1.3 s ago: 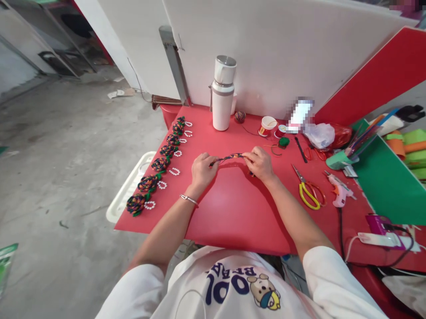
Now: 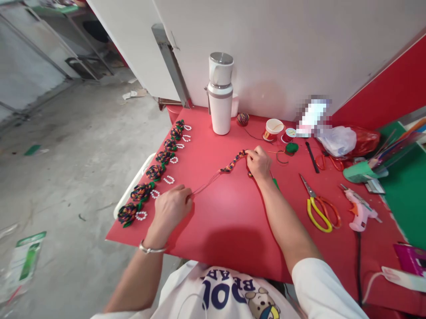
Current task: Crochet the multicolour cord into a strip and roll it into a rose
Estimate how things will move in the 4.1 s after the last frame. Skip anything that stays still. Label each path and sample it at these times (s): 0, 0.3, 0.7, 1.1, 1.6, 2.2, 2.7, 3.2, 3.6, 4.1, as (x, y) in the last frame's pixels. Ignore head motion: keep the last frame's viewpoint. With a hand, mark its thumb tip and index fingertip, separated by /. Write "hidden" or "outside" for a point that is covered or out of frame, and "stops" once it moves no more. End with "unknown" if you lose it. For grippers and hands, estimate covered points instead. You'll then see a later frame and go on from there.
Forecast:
multicolour crocheted cord strip: (236, 159) (237, 158) (239, 153) (231, 157) (226, 158) (221, 158) (219, 161) (225, 156) (226, 155) (226, 160)
left hand: (188, 195)/(189, 201) (194, 204)/(196, 197) (228, 168)/(230, 168) (226, 157)/(229, 158) (225, 157)/(223, 159) (217, 157)/(218, 165) (215, 165)/(216, 167) (218, 167)/(225, 167) (216, 164)/(226, 161) (219, 170)/(223, 166)
right hand: (250, 153)/(245, 152) (249, 154)/(244, 152) (248, 155)/(243, 153) (235, 157)/(238, 160) (238, 161)/(226, 155) (232, 161)/(225, 154) (222, 168)/(216, 164) (222, 170)/(218, 166) (222, 170)/(218, 166) (231, 175)/(228, 169)

